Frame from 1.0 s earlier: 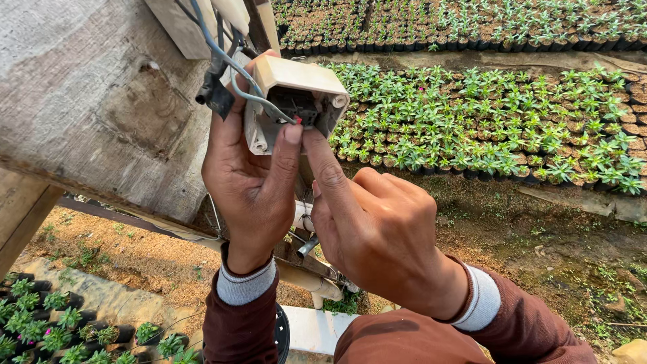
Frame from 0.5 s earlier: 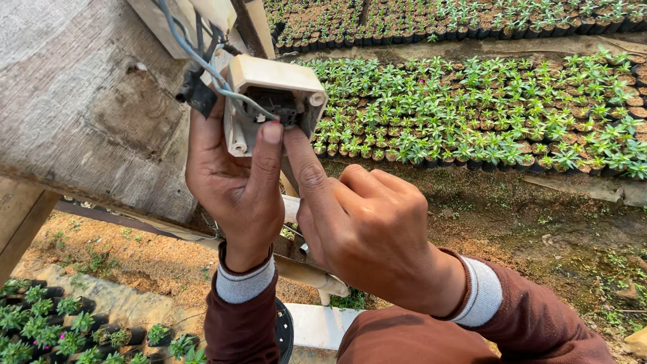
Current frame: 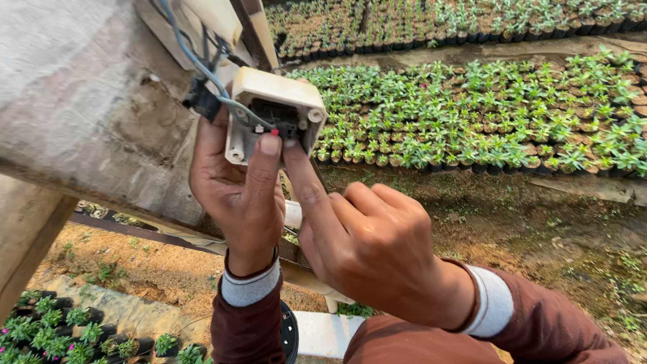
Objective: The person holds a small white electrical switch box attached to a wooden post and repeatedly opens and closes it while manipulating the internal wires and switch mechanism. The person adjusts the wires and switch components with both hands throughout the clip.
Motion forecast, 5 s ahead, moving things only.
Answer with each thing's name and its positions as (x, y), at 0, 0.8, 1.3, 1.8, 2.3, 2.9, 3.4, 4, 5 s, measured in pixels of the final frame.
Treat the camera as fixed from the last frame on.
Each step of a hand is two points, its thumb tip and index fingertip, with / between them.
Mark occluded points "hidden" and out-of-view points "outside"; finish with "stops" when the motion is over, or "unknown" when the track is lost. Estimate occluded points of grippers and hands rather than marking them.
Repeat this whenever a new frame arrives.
small open white switch box: (275, 117) (260, 134) (260, 130) (262, 130) (260, 130) (260, 134) (264, 127) (263, 127) (270, 133)
left hand: (269, 136)/(238, 95) (255, 151)/(244, 106) (250, 145)/(249, 92) (265, 146)/(252, 89) (262, 141)/(251, 90) (252, 148)/(253, 82) (270, 142)/(247, 87) (273, 140)/(237, 86) (242, 179)/(232, 95)
right hand: (317, 208)/(298, 142) (283, 224)/(274, 181) (284, 221)/(270, 168) (294, 220)/(271, 176) (290, 218)/(271, 174) (286, 225)/(264, 182) (292, 215)/(280, 173) (292, 216)/(280, 171) (300, 209)/(288, 154)

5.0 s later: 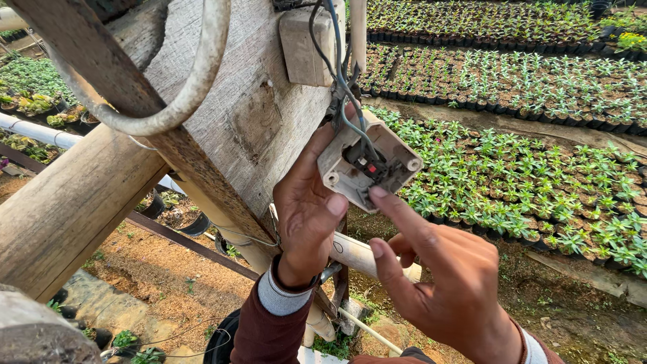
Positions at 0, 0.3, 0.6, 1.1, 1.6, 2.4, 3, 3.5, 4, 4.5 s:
left hand: (340, 199)/(332, 119) (350, 200)/(340, 123) (351, 202)/(343, 126) (354, 199)/(346, 123) (354, 205)/(341, 126) (342, 174)/(348, 115) (349, 185)/(338, 120) (354, 190)/(345, 125) (356, 191)/(337, 123) (359, 199)/(341, 135)
right hand: (375, 238)/(385, 185) (386, 236)/(400, 183) (386, 236)/(405, 182) (386, 237)/(406, 181) (384, 240)/(403, 183) (361, 236)/(387, 166) (373, 234)/(403, 168) (378, 236)/(411, 168) (377, 237)/(407, 166) (374, 238)/(403, 167)

